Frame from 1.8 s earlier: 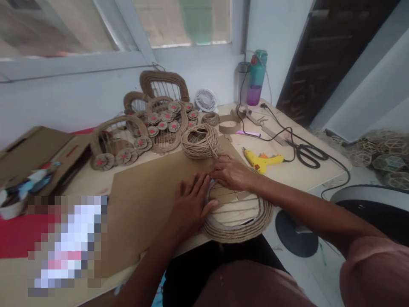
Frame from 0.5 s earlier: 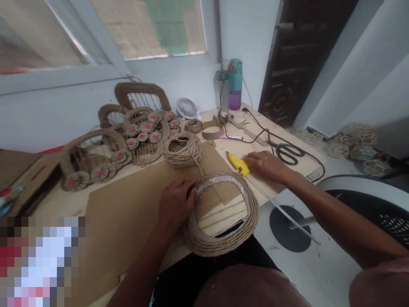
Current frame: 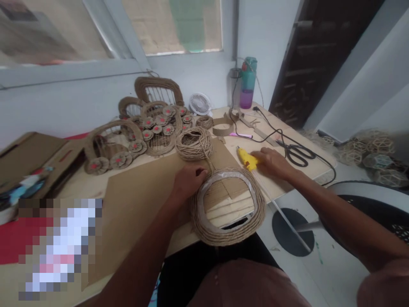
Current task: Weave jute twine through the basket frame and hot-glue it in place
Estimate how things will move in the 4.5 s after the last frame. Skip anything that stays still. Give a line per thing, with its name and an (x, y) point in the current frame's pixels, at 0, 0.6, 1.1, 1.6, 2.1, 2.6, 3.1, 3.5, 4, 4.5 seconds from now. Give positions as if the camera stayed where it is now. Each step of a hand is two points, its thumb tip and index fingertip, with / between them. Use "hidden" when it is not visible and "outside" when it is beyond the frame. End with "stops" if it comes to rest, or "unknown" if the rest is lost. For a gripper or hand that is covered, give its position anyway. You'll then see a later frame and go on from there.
yellow hot glue gun: (247, 159) (244, 160) (232, 180) (225, 179) (222, 181) (224, 180) (222, 184) (221, 186) (222, 189) (224, 201)
left hand: (206, 171)/(207, 174) (210, 171)/(208, 176) (202, 167)/(203, 172) (200, 168)/(201, 172) (200, 169)/(202, 172) (201, 169)/(204, 171) (204, 177)/(206, 172) (192, 183)/(196, 181) (192, 199)/(198, 191) (191, 199)/(198, 192)
right hand: (261, 164)/(250, 155) (246, 176)/(240, 171) (230, 190)/(225, 188) (222, 189)/(219, 186) (219, 191)/(219, 188) (220, 191)/(219, 186) (219, 195)/(221, 193) (218, 197)/(220, 197) (218, 202)/(223, 202) (219, 212)/(226, 213)

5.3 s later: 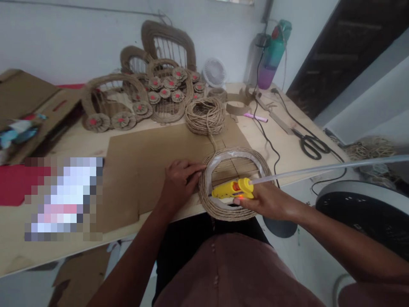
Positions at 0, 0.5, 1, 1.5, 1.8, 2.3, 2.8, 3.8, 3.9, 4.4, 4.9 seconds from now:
yellow hot glue gun: (234, 188) (236, 193) (246, 201) (256, 202) (254, 200) (226, 182) (227, 168) (250, 169) (250, 170) (252, 173) (259, 171)
left hand: (200, 173)/(206, 169) (199, 173)/(206, 169) (200, 173)/(206, 169) (200, 172)/(206, 169) (200, 173)/(206, 169) (199, 173)/(206, 169) (199, 173)/(205, 168) (204, 200)/(208, 179) (205, 202)/(208, 180) (206, 194)/(202, 170) (215, 176)/(210, 156)
right hand: (232, 200)/(234, 199) (237, 205)/(238, 206) (246, 213)/(249, 216) (257, 215)/(267, 221) (254, 214)/(265, 220) (227, 195)/(232, 194) (227, 181)/(235, 183) (247, 179)/(250, 184) (247, 181)/(251, 187) (249, 184)/(246, 185) (254, 181)/(248, 179)

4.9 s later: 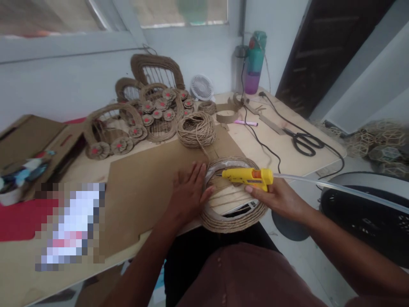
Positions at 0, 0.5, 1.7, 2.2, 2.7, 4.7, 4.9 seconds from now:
yellow hot glue gun: (249, 177) (256, 177) (253, 208) (245, 208) (232, 200) hidden (238, 174)
left hand: (211, 186)/(204, 166) (194, 193)/(193, 173) (216, 228)/(201, 198) (216, 228)/(199, 197) (216, 227)/(198, 197) (208, 205)/(202, 179) (206, 201)/(202, 178)
right hand: (244, 188)/(241, 186) (250, 189)/(244, 182) (256, 222)/(259, 222) (247, 221)/(256, 224) (233, 214)/(241, 213) unknown

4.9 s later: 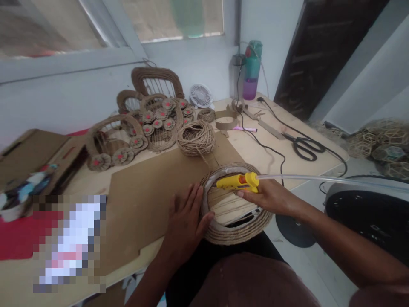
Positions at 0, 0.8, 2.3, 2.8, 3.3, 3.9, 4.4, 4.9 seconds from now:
yellow hot glue gun: (239, 182) (236, 176) (225, 189) (237, 176) (230, 186) (226, 180) (229, 182) (224, 171)
oval jute basket frame with white inner rim: (235, 203) (236, 204) (232, 202) (233, 202) (232, 202) (233, 185) stops
left hand: (207, 211)/(203, 187) (208, 197)/(205, 178) (200, 204)/(198, 183) (200, 204)/(198, 184) (200, 204)/(198, 183) (205, 225)/(202, 200) (206, 215)/(206, 193) (206, 216)/(205, 193)
right hand: (237, 193)/(236, 191) (235, 185)/(238, 185) (228, 193)/(229, 184) (234, 186)/(236, 181) (234, 189)/(238, 183) (227, 189)/(231, 183) (228, 189)/(230, 187) (227, 181)/(228, 177)

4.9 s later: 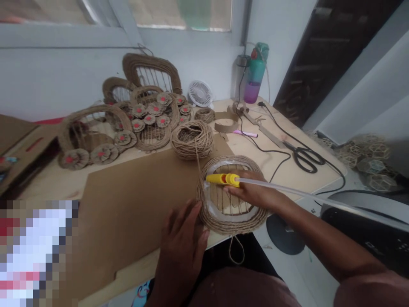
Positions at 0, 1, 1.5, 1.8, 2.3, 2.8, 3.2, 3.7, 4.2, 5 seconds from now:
yellow hot glue gun: (224, 180) (226, 176) (227, 173) (228, 171) (228, 187) (229, 186) (228, 187) (231, 197) (229, 191) (225, 181)
right hand: (227, 192)/(226, 187) (226, 186)/(228, 182) (226, 182)/(226, 177) (226, 182)/(228, 179) (226, 197)/(229, 192) (230, 200)/(233, 199) (230, 201)/(233, 199) (231, 204)/(237, 205) (232, 207)/(244, 210) (227, 191)/(231, 189)

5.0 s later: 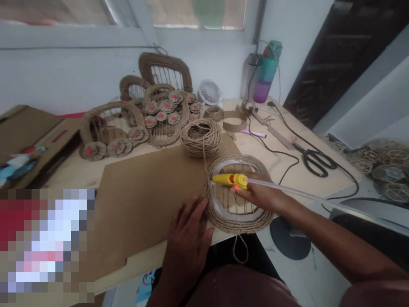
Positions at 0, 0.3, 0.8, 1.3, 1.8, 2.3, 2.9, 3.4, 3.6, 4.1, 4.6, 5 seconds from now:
yellow hot glue gun: (231, 180) (234, 176) (238, 170) (248, 166) (236, 172) (236, 173) (236, 177) (238, 172) (231, 191) (241, 208) (277, 160) (275, 159)
left hand: (205, 228)/(207, 204) (205, 229)/(206, 203) (204, 230)/(205, 203) (204, 229)/(205, 202) (205, 228)/(207, 203) (205, 228)/(208, 203) (205, 229)/(208, 204) (205, 228)/(208, 204) (205, 228)/(209, 204) (206, 227)/(208, 204) (206, 226)/(207, 204) (211, 222)/(210, 202)
right hand: (233, 190)/(237, 187) (233, 183)/(236, 180) (237, 175)/(242, 174) (244, 174)/(249, 173) (234, 185)/(237, 183) (235, 183)/(237, 180) (236, 183)/(239, 183) (236, 184)/(240, 184) (235, 199)/(237, 195) (241, 215)/(244, 211) (280, 166)/(276, 159) (281, 161)/(275, 155)

